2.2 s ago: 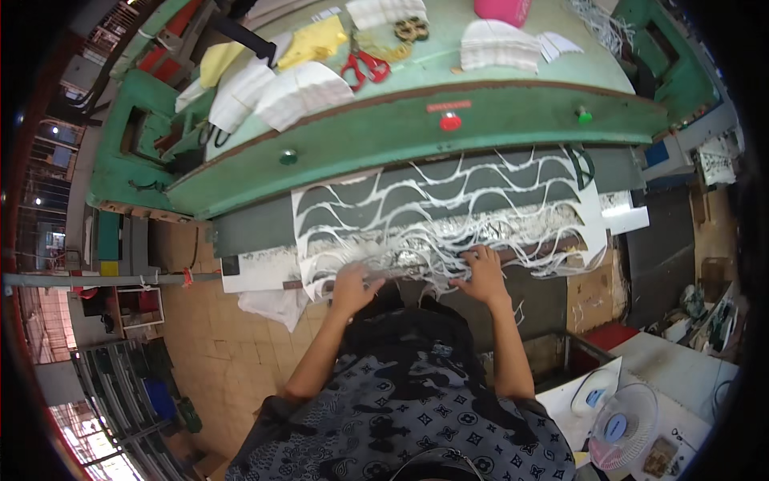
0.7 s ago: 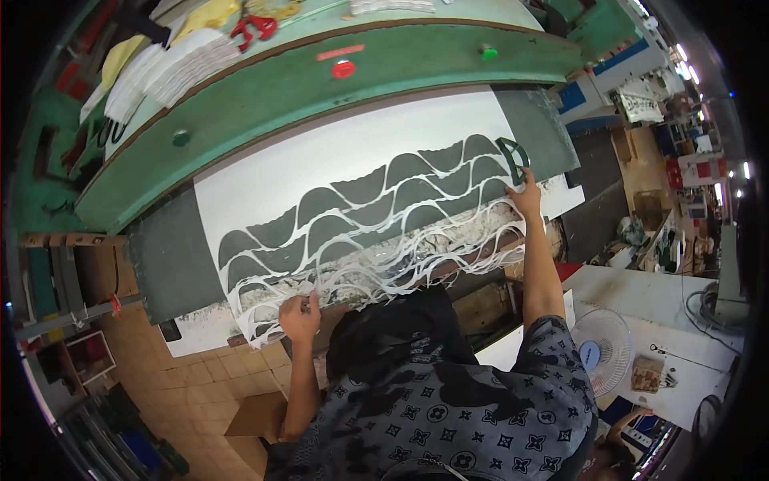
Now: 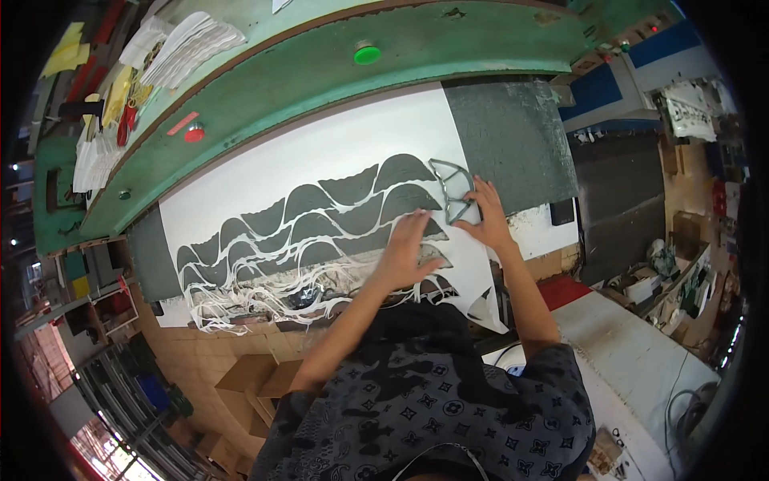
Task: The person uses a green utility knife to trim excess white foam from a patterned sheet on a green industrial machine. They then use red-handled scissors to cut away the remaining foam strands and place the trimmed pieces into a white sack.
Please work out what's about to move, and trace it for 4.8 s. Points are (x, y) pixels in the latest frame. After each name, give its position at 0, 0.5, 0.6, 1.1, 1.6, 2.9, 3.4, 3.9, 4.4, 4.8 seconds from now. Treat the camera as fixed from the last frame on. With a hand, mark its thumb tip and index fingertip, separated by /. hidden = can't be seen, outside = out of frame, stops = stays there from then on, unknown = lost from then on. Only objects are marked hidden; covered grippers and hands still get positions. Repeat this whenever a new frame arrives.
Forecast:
green metal cutting die: (453, 190) (454, 190) (455, 191) (455, 190) (457, 181) (457, 181) (457, 181) (457, 181) (462, 173) (455, 184)
white sheet with wavy cutouts: (315, 216) (315, 216) (315, 216) (315, 216) (314, 218) (348, 231) (343, 222) (336, 218) (310, 222) (310, 222)
dark gray sliding cutting board: (330, 192) (330, 192) (330, 192) (330, 192) (323, 190) hidden hidden (327, 166) (317, 194) (317, 194)
left hand: (439, 258)/(427, 213) (449, 267)/(441, 219) (449, 267)/(441, 219) (449, 265)/(441, 219) (415, 205)/(396, 171) (461, 214)/(443, 185) (453, 219)/(435, 177) (447, 208)/(427, 170) (488, 193)/(430, 155) (469, 199)/(437, 158)
right hand: (455, 224)/(466, 198) (454, 224)/(467, 201) (455, 225)/(467, 201) (454, 225)/(465, 197) (457, 236)/(474, 205) (428, 265)/(413, 257) (422, 260)/(412, 254) (422, 272)/(410, 262) (477, 232)/(495, 199) (461, 220)/(462, 161)

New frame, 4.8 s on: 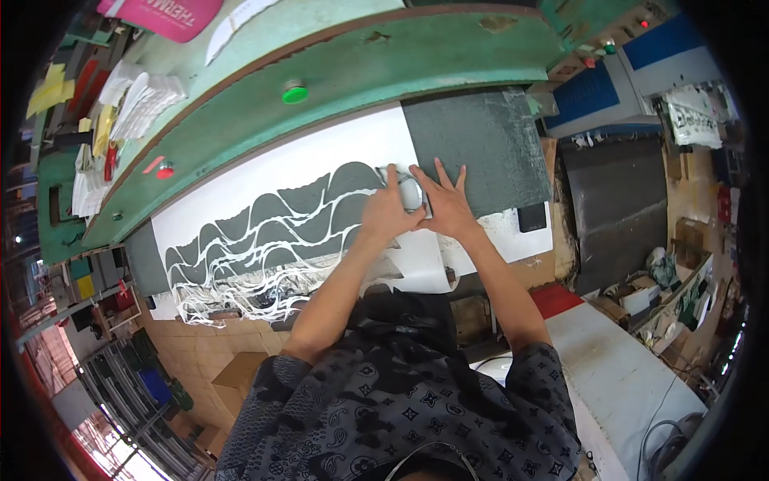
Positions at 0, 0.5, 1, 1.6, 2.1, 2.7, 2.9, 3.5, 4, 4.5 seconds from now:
green metal cutting die: (407, 191) (320, 236) (350, 270) (252, 283) (193, 305) (206, 319) (215, 312) (180, 309) (156, 274) (160, 278)
white half-moon foam piece: (410, 194) (390, 227) (364, 272) (272, 288) (240, 305) (208, 322) (211, 318) (198, 203) (114, 147) (114, 147)
left hand: (420, 207)/(388, 165) (335, 269)/(301, 200) (328, 286)/(275, 244) (238, 311)/(238, 266) (179, 361)/(178, 287) (198, 331)/(194, 312) (201, 324)/(198, 300) (153, 327)/(167, 299) (158, 278)/(142, 278) (166, 249)/(168, 256)
right hand: (416, 228)/(414, 168) (376, 238)/(380, 186) (362, 249)/(334, 244) (232, 284)/(230, 271) (185, 344)/(170, 285) (185, 353)/(178, 302) (186, 345)/(187, 315) (131, 238)/(157, 197) (124, 241)/(109, 230) (448, 201)/(473, 212)

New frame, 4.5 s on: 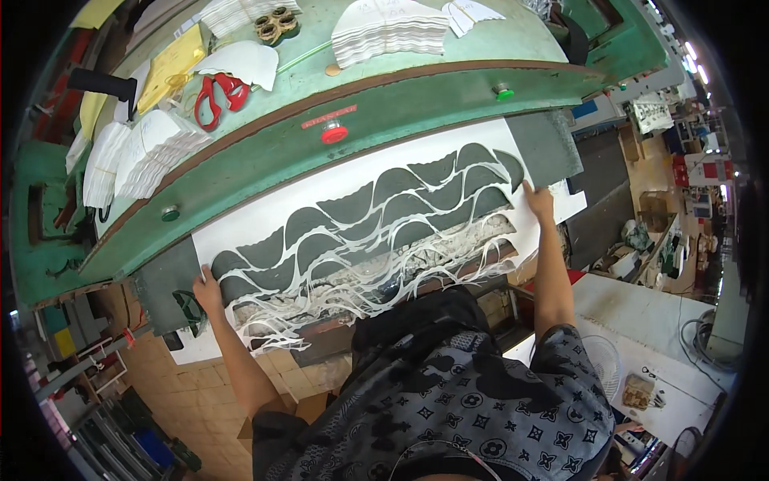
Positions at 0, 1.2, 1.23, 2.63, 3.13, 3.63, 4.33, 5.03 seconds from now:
white sheet with wavy cutouts: (367, 222) (381, 235) (381, 234) (374, 227) (375, 220) (380, 210) (392, 217) (387, 217)
left hand: (207, 265)/(205, 276) (259, 212)/(224, 224) (264, 209)/(228, 219) (235, 249)/(221, 261) (224, 236)/(221, 248) (217, 226)/(209, 232) (200, 218)/(186, 217) (193, 205)/(177, 203)
right hand: (521, 183)/(534, 192) (521, 137)/(530, 148) (521, 140)/(531, 149) (522, 129)/(521, 134) (528, 136)/(531, 143) (524, 121)/(529, 124) (506, 117)/(513, 106) (494, 105)/(501, 94)

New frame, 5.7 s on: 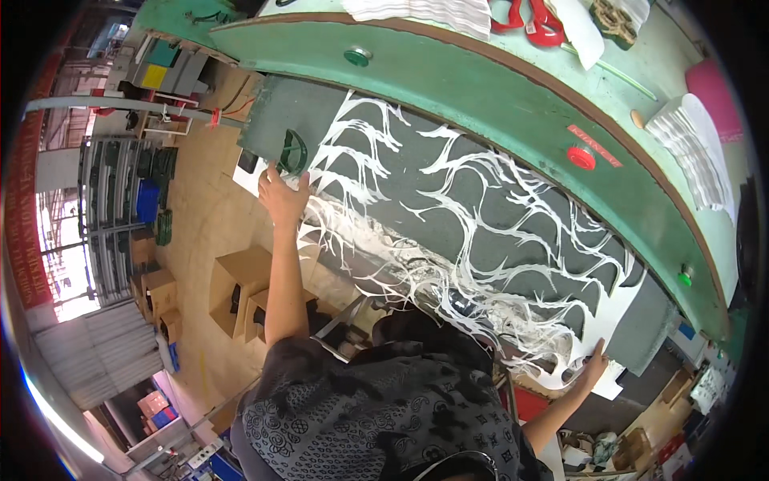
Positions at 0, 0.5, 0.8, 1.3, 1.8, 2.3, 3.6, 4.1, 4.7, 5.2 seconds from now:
green metal cutting die: (292, 153) (271, 141) (561, 284) (619, 310) (602, 299) (600, 320) (611, 306) stops
white sheet with wavy cutouts: (463, 228) (510, 241) (525, 245) (551, 272) stops
left hand: (306, 174)/(272, 159) (295, 145)/(278, 143) (560, 298)/(559, 255) (609, 330)/(618, 296) (595, 300)/(593, 278) (584, 330)/(612, 304) (594, 336)/(604, 302) stops
right hand: (600, 339)/(600, 342) (596, 342)/(587, 351) (590, 341)/(583, 342) (593, 339)/(611, 336) (583, 344)/(602, 324) (590, 341)/(598, 330) (599, 331)/(612, 315) stops

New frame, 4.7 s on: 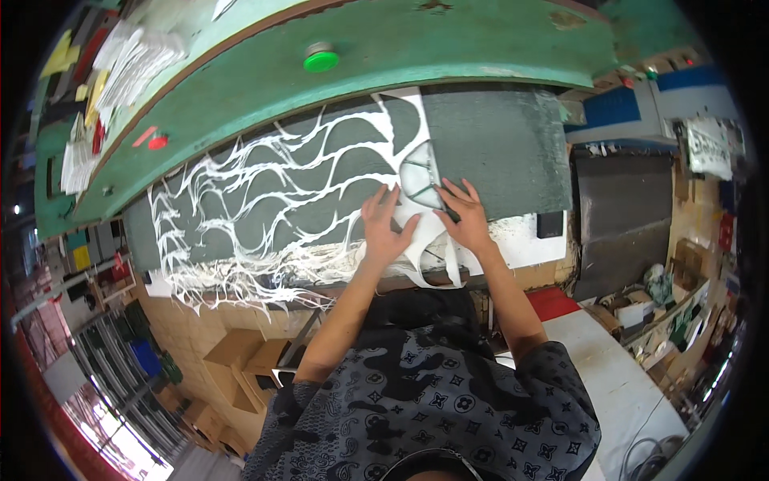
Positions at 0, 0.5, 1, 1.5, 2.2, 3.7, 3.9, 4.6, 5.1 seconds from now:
green metal cutting die: (421, 176) (424, 178) (422, 178) (438, 185) stops
white sheet with wavy cutouts: (291, 198) (291, 198) (291, 198) (287, 252) (325, 264) (304, 290) (321, 290) (341, 299) (341, 299)
dark gray sliding cutting board: (312, 171) (312, 171) (312, 171) (348, 176) (323, 173) (299, 192) (315, 185) hidden hidden
left hand: (418, 219)/(399, 189) (420, 215)/(402, 186) (415, 210)/(396, 183) (343, 182)/(270, 169) (375, 197)/(301, 151) (209, 236)/(181, 245) (342, 213)/(277, 202) (384, 200)/(323, 160) (378, 199)/(320, 157)
right hand: (439, 211)/(438, 188) (445, 210)/(444, 188) (445, 210)/(447, 184) (474, 264)/(477, 243) (477, 249)/(480, 238) (474, 238)/(478, 227) (474, 241)/(479, 230) (471, 247)/(477, 233) (470, 247)/(472, 229)

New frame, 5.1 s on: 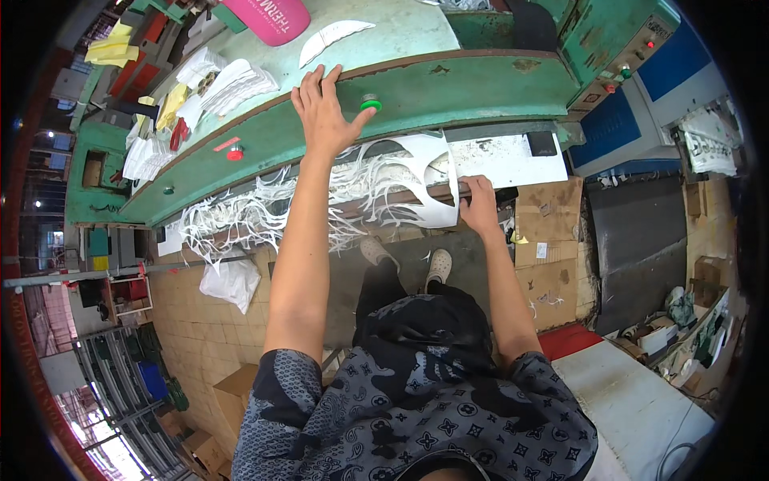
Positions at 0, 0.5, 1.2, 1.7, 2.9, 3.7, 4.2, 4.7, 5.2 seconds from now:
green metal cutting die: (425, 130) (425, 130) (429, 194) (510, 194) (416, 278) (478, 177) stops
white sheet with wavy cutouts: (336, 192) (333, 197) (315, 213) (321, 220) (315, 225) stops
dark gray sliding cutting board: hidden (343, 169) (306, 204) stops
white half-moon foam piece: hidden hidden hidden hidden hidden (157, 108) (164, 92) (171, 79) (176, 68)
white half-moon foam piece: hidden hidden (428, 203) (505, 205) (385, 297) (264, 171) (150, 131) (132, 124) (168, 95)
left hand: (373, 109)/(338, 67) (367, 105)/(336, 63) (404, 207)/(397, 184) (400, 206)/(394, 184) (356, 290)/(365, 291) (246, 160)/(248, 150) (134, 132)/(144, 121) (121, 127)/(129, 119) (154, 93)/(158, 84)
right hand: (464, 201)/(462, 181) (468, 217)/(466, 202) (426, 211)/(440, 185) (532, 196)/(519, 185) (407, 301)/(384, 280) (327, 161)/(325, 129) (155, 120)/(162, 119) (190, 101)/(204, 75) (191, 87)/(195, 73)

